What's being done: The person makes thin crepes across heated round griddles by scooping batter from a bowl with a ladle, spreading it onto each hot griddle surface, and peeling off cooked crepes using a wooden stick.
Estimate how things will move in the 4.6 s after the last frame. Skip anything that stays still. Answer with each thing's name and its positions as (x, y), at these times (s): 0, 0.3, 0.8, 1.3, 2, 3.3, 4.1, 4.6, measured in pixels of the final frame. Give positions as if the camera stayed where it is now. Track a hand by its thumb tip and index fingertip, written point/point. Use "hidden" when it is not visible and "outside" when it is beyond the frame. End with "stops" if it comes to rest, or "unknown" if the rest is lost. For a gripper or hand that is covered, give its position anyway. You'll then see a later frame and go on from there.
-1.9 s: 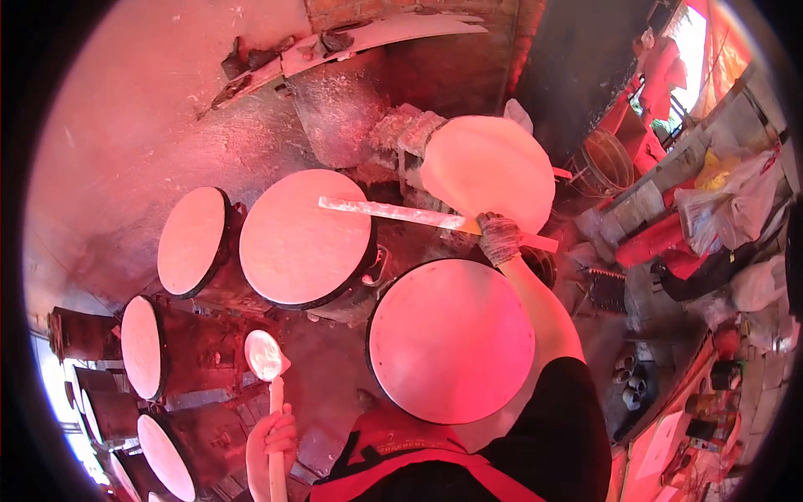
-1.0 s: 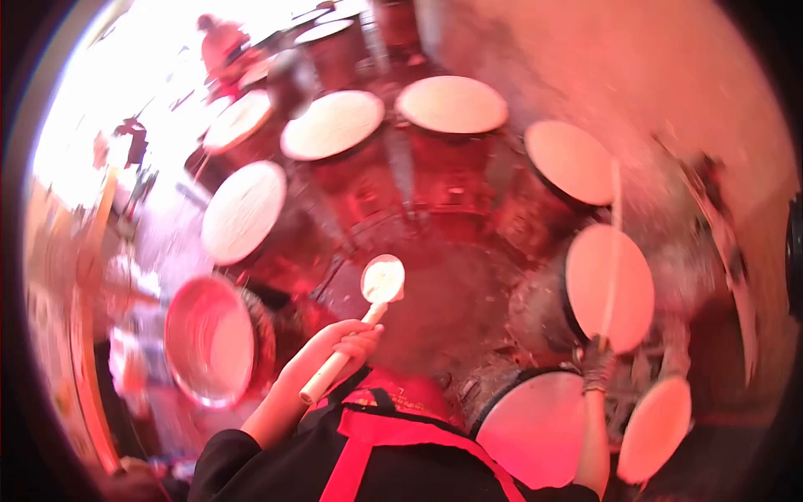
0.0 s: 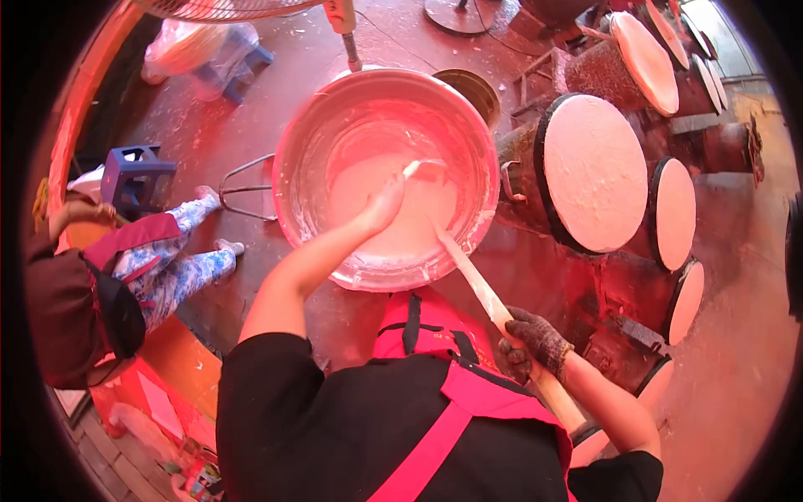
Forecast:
ladle with pale handle: (404, 179) (412, 207) (395, 267) (262, 372) (360, 279) outside (536, 483) outside
long flat wooden stick: (502, 320) (476, 292) (455, 331) (483, 347) (438, 388) outside (475, 491) (464, 490)
left hand: (395, 188)/(394, 177) (408, 214)/(408, 215) (398, 282)/(400, 278) (298, 385)/(293, 371) (362, 290)/(359, 285) outside (526, 485)/(528, 482) outside
right hand: (506, 321)/(493, 310) (485, 314)/(485, 293) (480, 383)/(482, 355) (493, 396)/(502, 398) (429, 425)/(442, 423) (429, 501)/outside (478, 486)/(473, 486) (467, 487)/(462, 486)

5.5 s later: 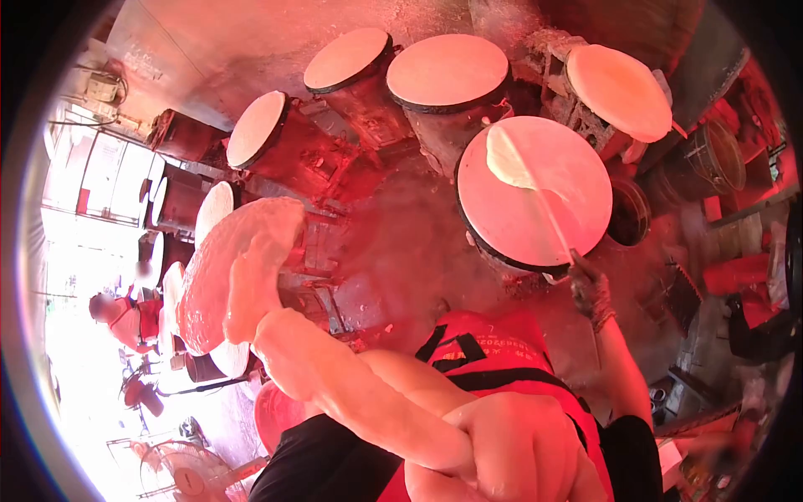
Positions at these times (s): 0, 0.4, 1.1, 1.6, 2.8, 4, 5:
ladle with pale handle: (326, 370) (465, 424) (518, 373) (367, 236) (318, 299) (412, 297) (454, 249)
long flat wooden stick: (558, 236) (552, 229) (563, 229) (531, 279) (468, 257) (546, 245) (548, 299)
left hand: outside outside/(585, 496) (616, 452)/(601, 452) (391, 248)/(395, 258) (334, 315)/(342, 309) (429, 313)/(432, 317) (461, 256)/(457, 260)
right hand: (574, 266)/(571, 253) (572, 251)/(567, 236) (592, 262)/(583, 247) (546, 343)/(551, 323) (466, 269)/(471, 261) (554, 276)/(557, 261) (540, 316)/(554, 304)

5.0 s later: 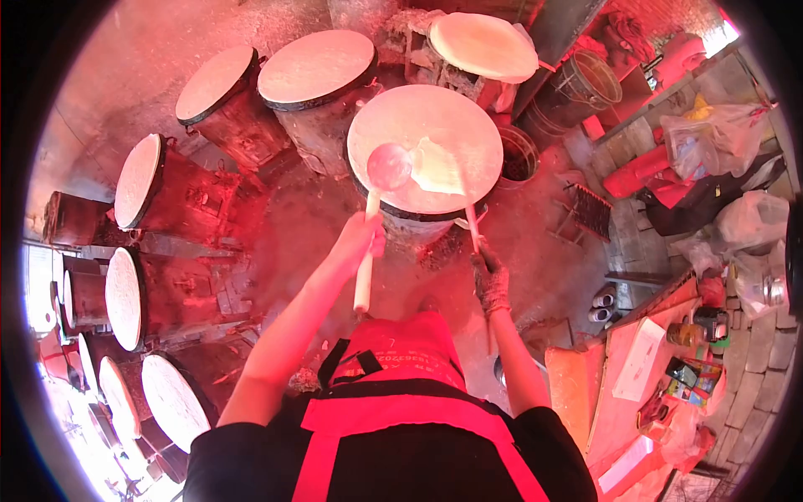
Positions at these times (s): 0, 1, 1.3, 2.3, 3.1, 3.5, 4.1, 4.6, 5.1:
ladle with pale handle: (373, 213) (303, 268) (210, 289) (101, 288) (96, 333) (119, 416) (125, 434) (78, 299) (104, 167)
long flat wooden stick: (474, 236) (421, 196) (280, 189) (120, 234) (61, 238) (57, 365) (108, 362) (112, 207) (143, 128)
thin round crepe: (137, 179) (137, 179) (137, 179) (137, 179) (91, 226) (94, 398) (119, 400) stops
left hand: (382, 218)/(378, 224) (306, 268)/(307, 272) (210, 287)/(217, 284) (102, 291)/(102, 284) (95, 330)/(96, 328) (117, 411)/(119, 410) (123, 431)/(125, 428) (79, 293)/(80, 297) (106, 172)/(104, 173)
right hand: (474, 254)/(481, 239) (426, 232)/(431, 208) (312, 226)/(314, 217) (128, 214)/(128, 207) (64, 244)/(68, 247) unknown

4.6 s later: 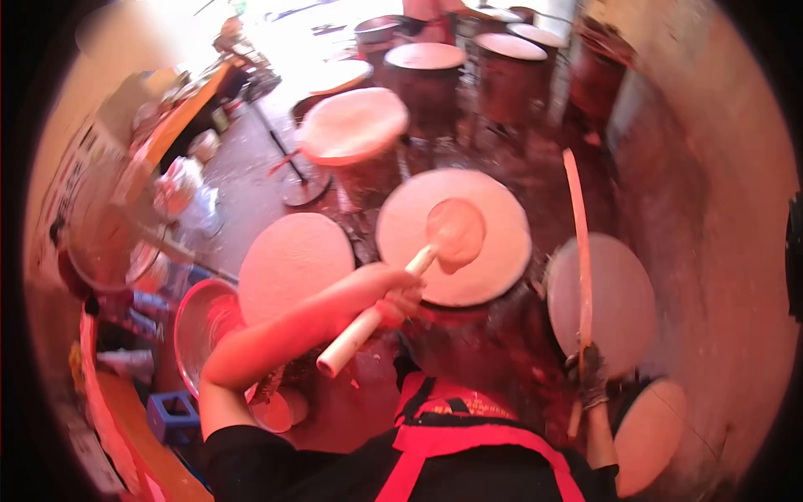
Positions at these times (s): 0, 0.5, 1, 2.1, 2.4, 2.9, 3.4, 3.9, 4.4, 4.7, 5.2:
ladle with pale handle: (408, 274) (647, 324) (647, 309) (463, 336) (456, 347) (503, 386) (501, 409) (501, 423) (496, 379) (420, 378) (358, 400)
long flat wooden stick: (585, 289) (651, 390) (628, 383) (607, 372) (610, 340) (626, 335) (638, 341) (622, 353) (591, 384) (575, 358) (531, 324)
left hand: (419, 279)/(409, 283) (636, 333)/(638, 323) (645, 318)/(639, 317) (477, 344)/(471, 355) (474, 360)/(471, 364) (519, 390)/(516, 399) (518, 413)/(519, 411) (514, 429)/(514, 430) (506, 399)/(502, 396) (432, 400)/(432, 398) (373, 419)/(377, 416)
right hand: (585, 344)/(576, 338) (637, 427)/(649, 407) (608, 412)/(618, 401) (608, 367)/(611, 359) (605, 345)/(614, 336) (622, 351)/(626, 340) (636, 345)/(634, 333) (629, 372)/(623, 360) (590, 415)/(596, 400) (546, 388)/(562, 377) (520, 328)/(531, 325)

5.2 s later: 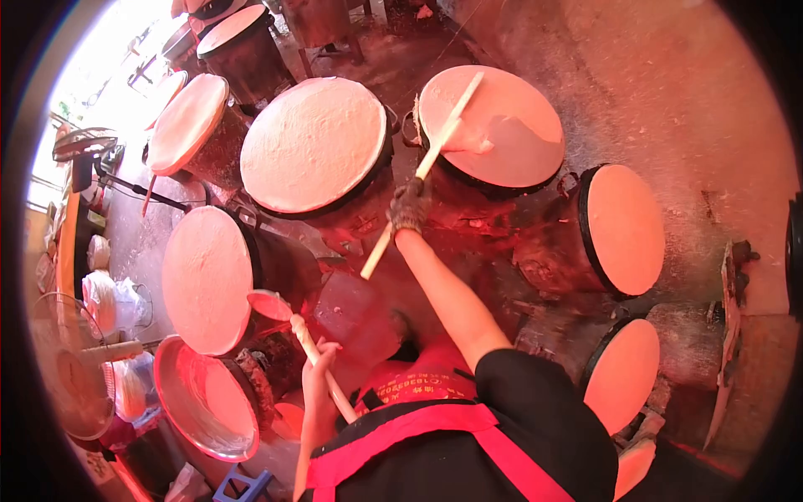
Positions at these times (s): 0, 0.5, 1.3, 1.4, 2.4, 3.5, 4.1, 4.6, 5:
ladle with pale handle: (305, 341) (344, 322) (432, 271) (452, 258) (452, 250) (485, 156) (375, 272) (328, 278) (309, 255)
long flat wooden stick: (424, 169) (443, 171) (543, 195) (520, 197) (557, 203) (524, 212) (516, 212) (548, 81) (521, 31)
left hand: (330, 350)/(334, 346) (371, 339)/(374, 335) (459, 285)/(457, 282) (478, 276)/(475, 275) (466, 267)/(463, 270) (494, 150)/(494, 154) (386, 280)/(386, 284) (337, 285)/(341, 286) (318, 261)/(325, 255)
right hand: (415, 178)/(426, 172) (440, 175)/(438, 178) (546, 213)/(535, 207) (539, 218)/(528, 212) (557, 194)/(559, 184) (530, 227)/(524, 213) (511, 246)/(521, 234) (520, 103)/(517, 109) (436, 54)/(434, 54)

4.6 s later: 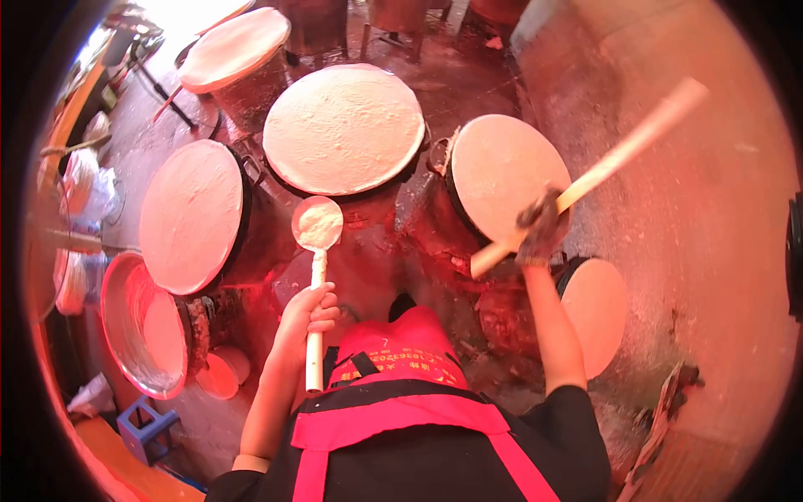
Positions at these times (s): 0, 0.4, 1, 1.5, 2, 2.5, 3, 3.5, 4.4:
ladle with pale handle: (319, 276) (310, 248) (302, 229) (279, 269) (192, 303) (147, 268) (131, 282) (118, 308) (149, 374)
long flat wooden stick: (587, 182) (583, 119) (563, 127) (384, 59) (243, 156) (237, 78) outside (283, 11) (121, 280)
thin round crepe: (343, 128) (343, 128) (343, 128) (343, 128) (336, 122) (279, 126) (229, 27) (215, 44) (83, 182)
left hand: (325, 286)/(328, 287) (317, 258)/(325, 254) (305, 235)/(315, 229) (283, 278)/(292, 269) (197, 309)/(203, 301) (149, 274)/(155, 269) (134, 291)/(138, 284) (121, 314)/(121, 306) (150, 370)/(152, 371)
right hand: (554, 190)/(549, 193) (498, 103)/(496, 102) (482, 155)/(479, 153) (399, 93)/(401, 97) (262, 163)/(274, 135) (278, 96)/(296, 90) outside (266, 24)/(274, 31) (115, 271)/(124, 269)

